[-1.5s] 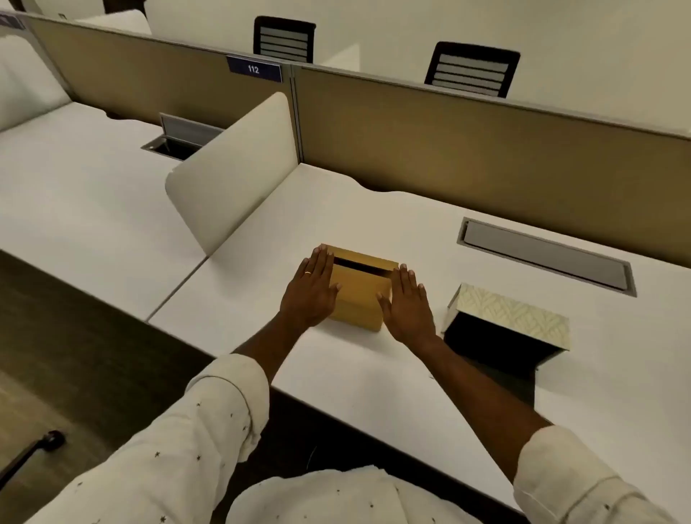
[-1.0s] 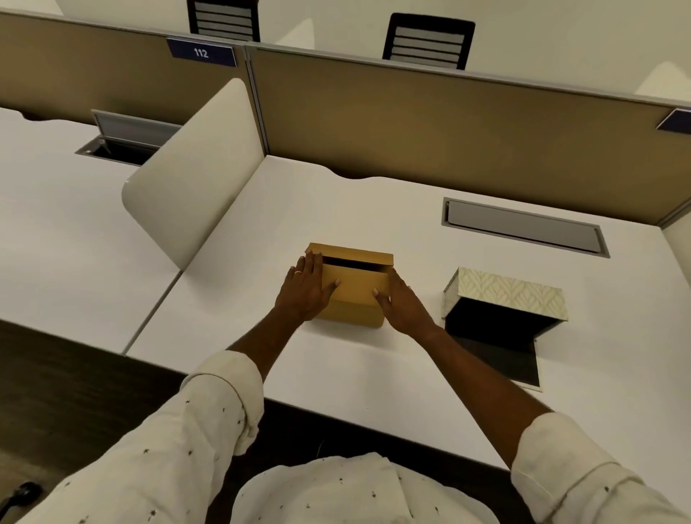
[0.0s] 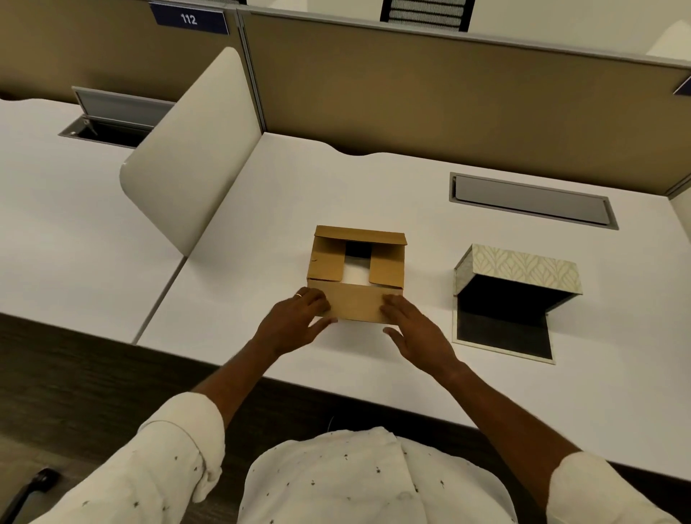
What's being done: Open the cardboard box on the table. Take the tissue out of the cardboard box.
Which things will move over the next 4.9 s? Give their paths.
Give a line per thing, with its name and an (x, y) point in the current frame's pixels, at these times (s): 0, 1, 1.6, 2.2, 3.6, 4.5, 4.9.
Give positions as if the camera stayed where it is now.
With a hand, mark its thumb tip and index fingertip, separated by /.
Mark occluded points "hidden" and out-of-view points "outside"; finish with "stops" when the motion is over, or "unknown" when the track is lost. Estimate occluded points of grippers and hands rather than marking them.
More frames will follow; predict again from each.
brown cardboard box: (355, 274) (361, 263) (360, 261) (364, 265) (359, 267) (359, 279) (356, 272)
left hand: (331, 320)/(323, 308) (352, 283)/(345, 256) (298, 253)/(296, 243) (355, 299)/(316, 248) (355, 282)/(345, 263) (349, 288)/(357, 261) (341, 280)/(348, 236)
right hand: (386, 329)/(385, 307) (372, 274)/(374, 255) (405, 271)/(401, 220) (395, 277)/(397, 223) (364, 287)/(369, 270) (365, 294)/(364, 281) (357, 287)/(362, 255)

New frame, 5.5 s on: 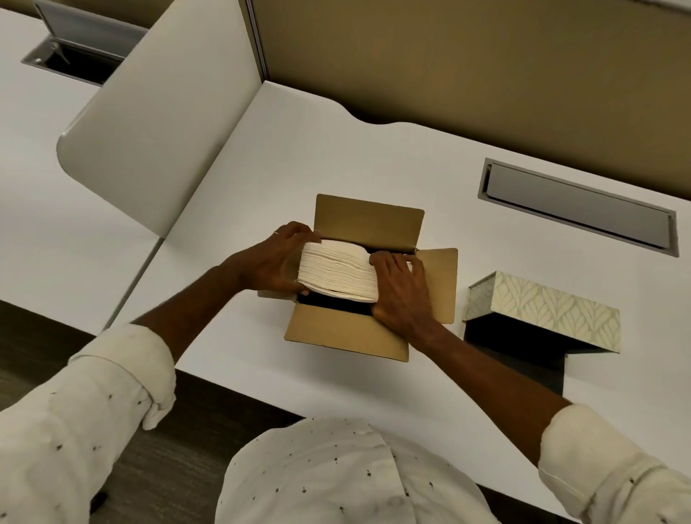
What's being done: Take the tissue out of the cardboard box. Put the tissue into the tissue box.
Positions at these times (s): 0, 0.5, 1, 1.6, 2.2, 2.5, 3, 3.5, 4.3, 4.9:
brown cardboard box: (356, 287) (346, 289) (342, 277) stops
stack of white tissues: (338, 271) (331, 261) (356, 275) (394, 331) (494, 395) (550, 405) (556, 411) (534, 371) (532, 363) (531, 360)
left hand: (311, 293)/(321, 239) (304, 293)/(306, 229) (324, 278)/(308, 220) (342, 307)/(346, 290) (466, 372)/(464, 338) (546, 400)/(519, 353) (520, 383)/(504, 352) (506, 342)/(487, 336) (494, 328)/(476, 326) (491, 326)/(474, 324)
right hand: (374, 303)/(373, 264) (370, 292)/(368, 249) (382, 300)/(385, 236) (455, 325)/(445, 307) (500, 407)/(473, 394) (533, 407)/(502, 391) (644, 422)/(584, 398) (572, 379)/(563, 370) (576, 376)/(574, 366) (574, 375)/(578, 363)

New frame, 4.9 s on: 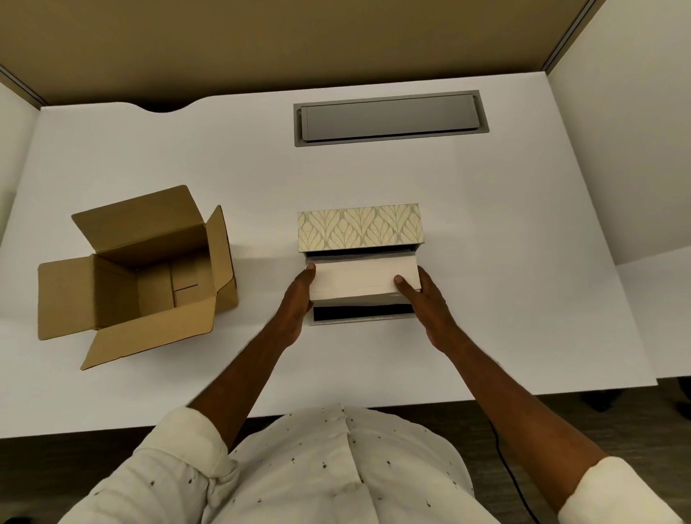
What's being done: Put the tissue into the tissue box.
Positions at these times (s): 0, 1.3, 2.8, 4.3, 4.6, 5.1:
left hand: (311, 265)/(311, 269) (352, 313)/(358, 250) (338, 299)/(339, 266) (356, 307)/(349, 252) (358, 310)/(350, 252) (344, 328)/(341, 286)
right hand: (396, 278)/(412, 265) (379, 314)/(371, 244) (392, 299)/(392, 258) (373, 306)/(372, 250) (375, 306)/(371, 250) (398, 314)/(392, 278)

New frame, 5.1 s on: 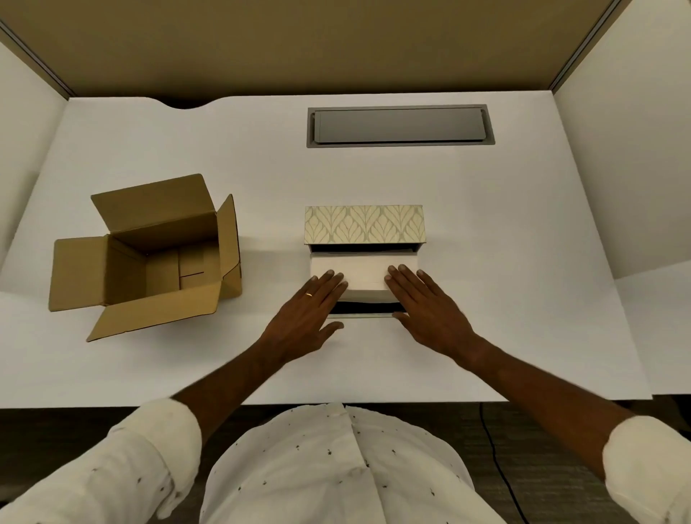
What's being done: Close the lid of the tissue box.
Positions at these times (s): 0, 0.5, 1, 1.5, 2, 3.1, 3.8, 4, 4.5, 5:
leaf-patterned tissue box with hinged lid: (364, 231) (364, 231) (358, 231) (359, 250) (360, 251) (365, 268) (364, 270) stops
left hand: (343, 321)/(342, 280) (366, 315)/(361, 275) (373, 318)/(364, 278) (374, 323)/(363, 282) (353, 299)/(374, 282) (329, 300)/(340, 256) (338, 308)/(339, 254) (350, 306)/(358, 251) (345, 308)/(359, 259) (346, 317)/(359, 270)
right hand: (397, 311)/(392, 275) (393, 258)/(393, 233) (376, 229)/(380, 206) (381, 256)/(381, 223) (386, 293)/(383, 221) (387, 310)/(386, 252) (382, 311)/(383, 260) (379, 311)/(382, 259) (400, 311)/(386, 259) (396, 306)/(385, 271)

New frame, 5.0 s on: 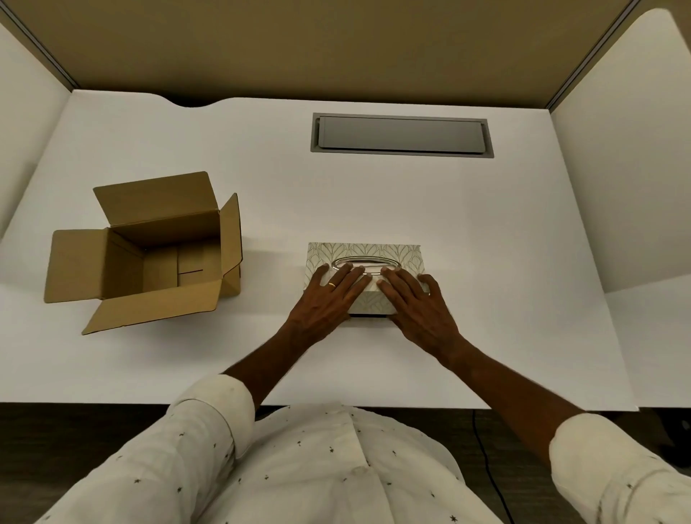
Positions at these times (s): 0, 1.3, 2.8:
left hand: (344, 320)/(359, 274) (341, 325)/(352, 285) (337, 328)/(327, 282)
right hand: (394, 310)/(385, 276) (395, 320)/(383, 289) (384, 319)/(410, 282)

